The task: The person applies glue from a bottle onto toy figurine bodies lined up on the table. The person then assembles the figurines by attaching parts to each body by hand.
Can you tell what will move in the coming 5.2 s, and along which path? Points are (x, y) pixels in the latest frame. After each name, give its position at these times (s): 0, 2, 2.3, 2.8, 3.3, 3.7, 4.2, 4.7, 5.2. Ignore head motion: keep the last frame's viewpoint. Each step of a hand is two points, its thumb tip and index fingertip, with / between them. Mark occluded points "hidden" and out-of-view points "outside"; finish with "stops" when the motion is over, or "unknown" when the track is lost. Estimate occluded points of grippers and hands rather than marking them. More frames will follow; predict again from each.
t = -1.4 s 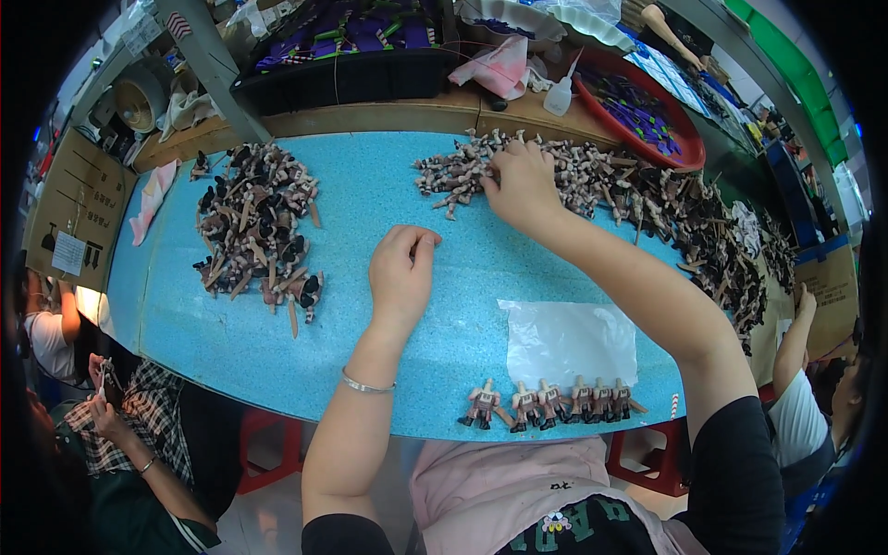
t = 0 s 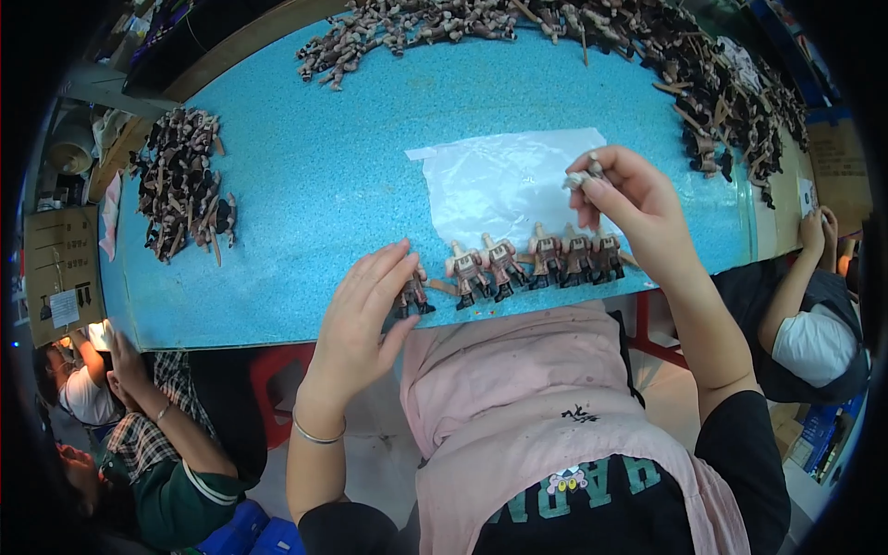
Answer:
toy figurine body: (412, 291) (482, 332) (481, 340) (501, 361) (503, 377) (493, 364) (494, 360) (352, 288) (323, 254)
toy figurine part with limbs: (584, 176) (488, 357) (488, 350) (486, 371) (493, 385) (501, 378) (501, 376) (361, 303) (325, 265)
left hand: (411, 321)/(416, 257) (477, 357)/(482, 327) (469, 356)/(465, 328) (469, 387)/(455, 360) (497, 393)/(491, 372) (510, 409)/(490, 342) (510, 405)/(505, 358) (381, 320)/(356, 288) (338, 265)/(314, 243)
right hand: (585, 183)/(564, 172) (505, 367)/(496, 344) (511, 355)/(503, 321) (525, 359)/(507, 364) (514, 381)/(524, 380) (511, 393)/(512, 353) (515, 386)/(505, 330) (515, 180)/(497, 159) (370, 66)/(360, 59)

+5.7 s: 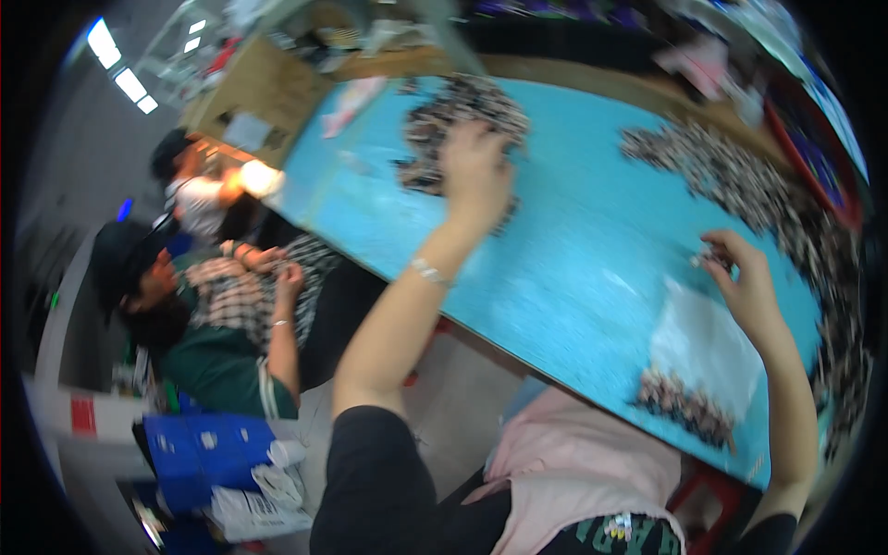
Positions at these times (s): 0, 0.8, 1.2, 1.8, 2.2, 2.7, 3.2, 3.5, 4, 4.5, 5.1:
toy figurine body: (652, 388) (645, 384) (629, 376) (639, 430) (638, 432) (639, 428) (635, 427) (655, 445) (635, 468) (641, 452) (651, 453)
toy figurine part with limbs: (712, 258) (725, 344) (746, 344) (628, 450) (622, 449) (621, 448) (617, 441) (626, 451) (614, 464) (623, 466) (633, 466)
left hand: (511, 168)/(511, 139) (612, 406)/(651, 365) (593, 398)/(625, 359) (601, 456)/(635, 411) (604, 460)/(637, 416) (610, 442)/(630, 425) (607, 439)/(616, 416) (609, 455)/(615, 431) (617, 477)/(634, 436) (620, 487)/(634, 435) (621, 494)/(638, 455)
right hand: (708, 262)/(708, 241) (719, 345)/(722, 334) (741, 348)/(741, 341) (634, 464)/(637, 439) (627, 464)/(633, 441) (621, 464)/(630, 444) (639, 463)/(663, 430) (653, 459)/(648, 449) (626, 476)/(625, 476) (625, 480)/(641, 450) (628, 479)/(658, 433)

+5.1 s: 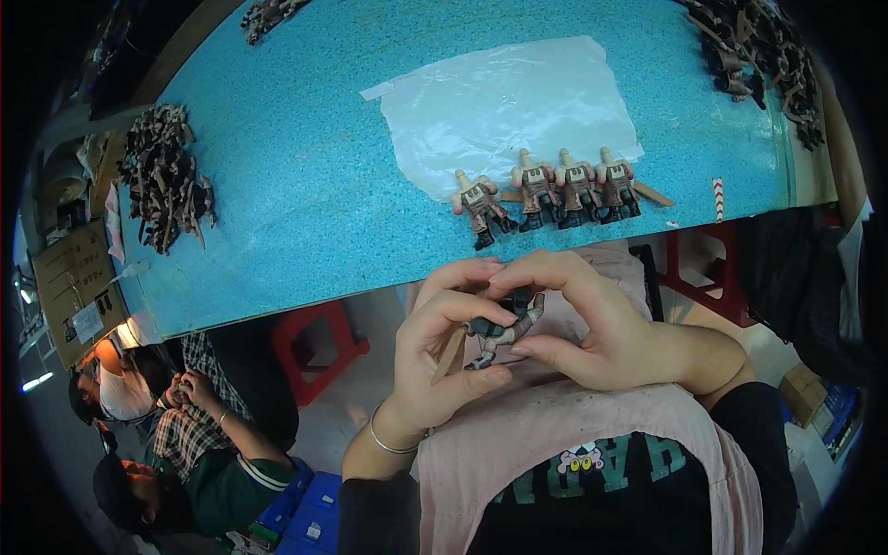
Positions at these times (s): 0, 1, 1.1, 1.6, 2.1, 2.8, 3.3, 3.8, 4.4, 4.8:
toy figurine body: (495, 319) (397, 286) (396, 286) (413, 303) (447, 310) (223, 194) (216, 200) stops
toy figurine body: (477, 205) (477, 205) (477, 205) (477, 205) (477, 205) (477, 205) (460, 220) (460, 283) stops
toy figurine part with limbs: (504, 337) (407, 303) (406, 302) (421, 320) (457, 329) hidden hidden hidden hidden hidden
toy figurine part with limbs: hidden hidden hidden outside (535, 84) (613, 107) (578, 174) (481, 304) stops
left hand: (513, 385)/(504, 316) (416, 331)/(407, 285) (416, 331)/(407, 285) (434, 353)/(420, 304) (468, 361)/(454, 307) (276, 217)/(241, 188) (466, 253)/(444, 190) (484, 323)/(454, 238) (486, 327)/(465, 249) (469, 307)/(458, 262)
right hand: (524, 348)/(495, 278) outside outside outside (537, 92)/(527, 81) (606, 112)/(584, 97) (599, 167)/(562, 160) (509, 313)/(481, 289) stops

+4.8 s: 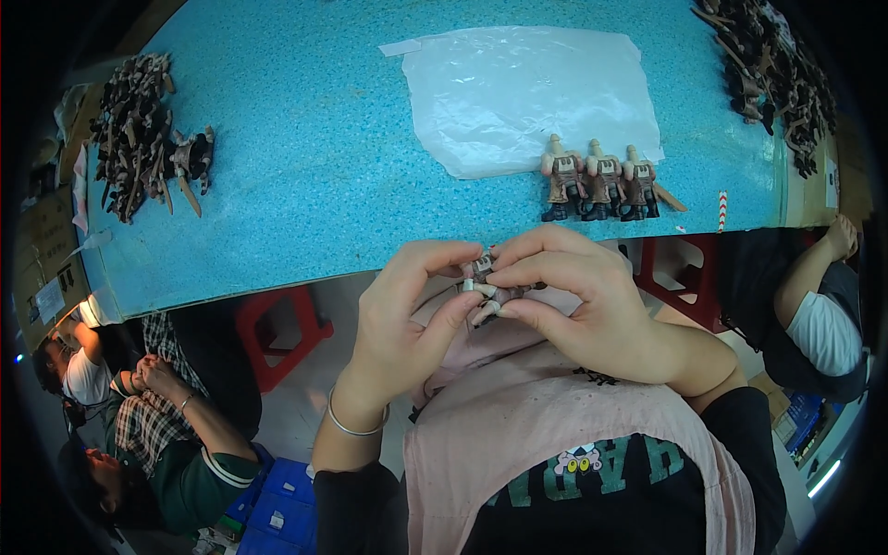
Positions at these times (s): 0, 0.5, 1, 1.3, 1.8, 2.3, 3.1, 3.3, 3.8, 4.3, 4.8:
toy figurine body: (480, 269) (455, 265) (498, 316) (506, 331) (507, 297) (497, 308) (452, 263) (450, 255) (455, 264) (435, 251) (223, 170)
toy figurine part with limbs: (491, 297) (463, 281) (475, 329) (490, 338) (501, 314) (503, 326) (462, 283) (460, 274) (466, 282) (443, 269) hidden
toy figurine part with limbs: hidden hidden hidden hidden hidden hidden hidden hidden outside (608, 58) (593, 78)
left hand: (474, 296)/(467, 245) (443, 286)/(415, 266) (459, 311)/(453, 285) (495, 339)/(490, 310) (502, 330)/(479, 269) (511, 368)/(506, 304) (464, 308)/(459, 263) (465, 300)/(459, 253) (475, 306)/(468, 258) (456, 289)/(438, 242) (253, 188)/(229, 167)
right hand: (514, 310)/(497, 281) (522, 290)/(519, 214) (522, 315)/(520, 329) (521, 328)/(528, 332) (509, 330)/(518, 289) (514, 335)/(502, 266) outside outside outside (619, 62)/(603, 55) (587, 86)/(581, 70)

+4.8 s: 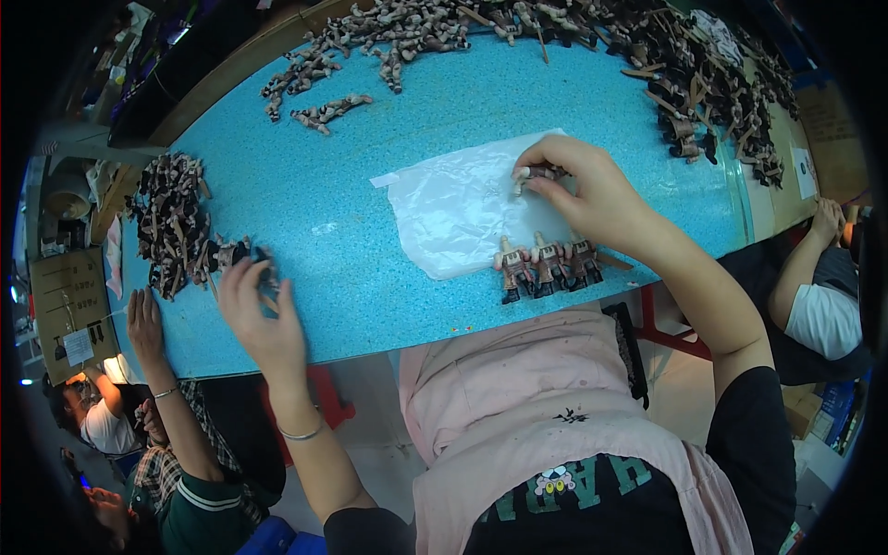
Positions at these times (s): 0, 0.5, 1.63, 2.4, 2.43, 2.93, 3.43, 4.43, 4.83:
toy figurine body: (513, 268) (513, 268) (476, 339) (480, 343) (480, 343) (456, 346) (487, 388) (486, 368) (484, 356)
toy figurine part with limbs: (536, 175) (523, 176) (486, 361) (489, 365) (489, 365) (445, 358) (474, 397) (494, 382) (492, 371)
left hand: (284, 285)/(264, 268) (488, 318)/(481, 259) (481, 374)/(468, 325) (471, 362)/(469, 338) (471, 362)/(469, 339) (432, 365)/(421, 339) (467, 388)/(467, 368) (499, 410)/(490, 360) (496, 396)/(487, 354)
right hand: (531, 183)/(525, 170) (522, 183)/(516, 169) (502, 370)/(482, 349) (498, 379)/(492, 356) (498, 378)/(494, 355) (508, 357)/(500, 331) (504, 394)/(510, 392) (500, 395)/(488, 328) (496, 384)/(484, 320)

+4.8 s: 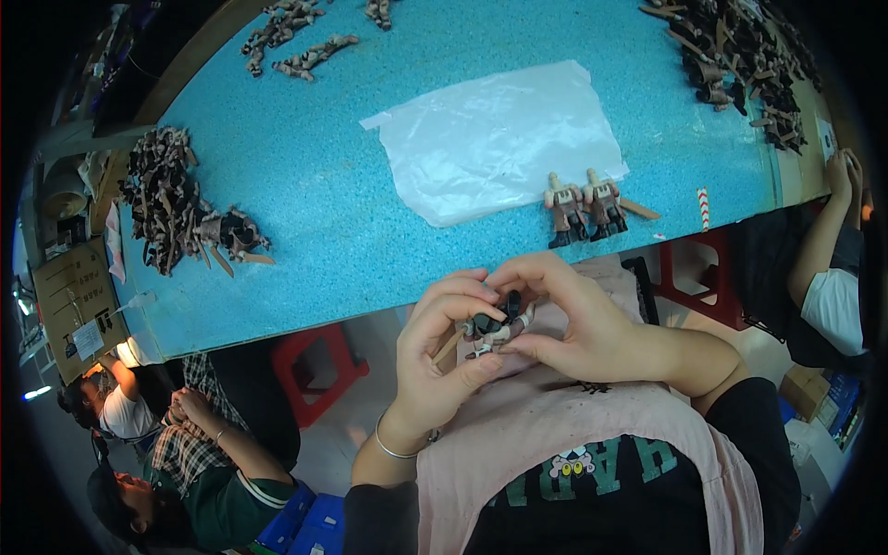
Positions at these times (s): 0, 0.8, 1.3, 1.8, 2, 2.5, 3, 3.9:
toy figurine body: (493, 318) (419, 290) (221, 255) (222, 234) stops
toy figurine body: (563, 208) (563, 208) (563, 208) (563, 208) (563, 208) (567, 221) (494, 286) (491, 279)
toy figurine part with limbs: (501, 336) (420, 307) hidden hidden hidden hidden hidden hidden
toy figurine part with limbs: hidden hidden hidden (485, 19) (554, 84) (534, 101) (557, 218) (507, 304)
left hand: (505, 364)/(496, 315) (424, 331)/(416, 289) (246, 266)/(218, 254) (231, 247)/(199, 225) (435, 270)/(424, 222) (554, 260)/(562, 200) (500, 316)/(468, 249) (504, 325)/(480, 261)
right hand: (507, 349)/(492, 278) (417, 23)/(413, 12) (390, 26)/(395, 11) (481, 31)/(479, 16) (541, 90)/(535, 75) (529, 115)/(518, 101) (569, 216)/(536, 208) (521, 315)/(506, 290)

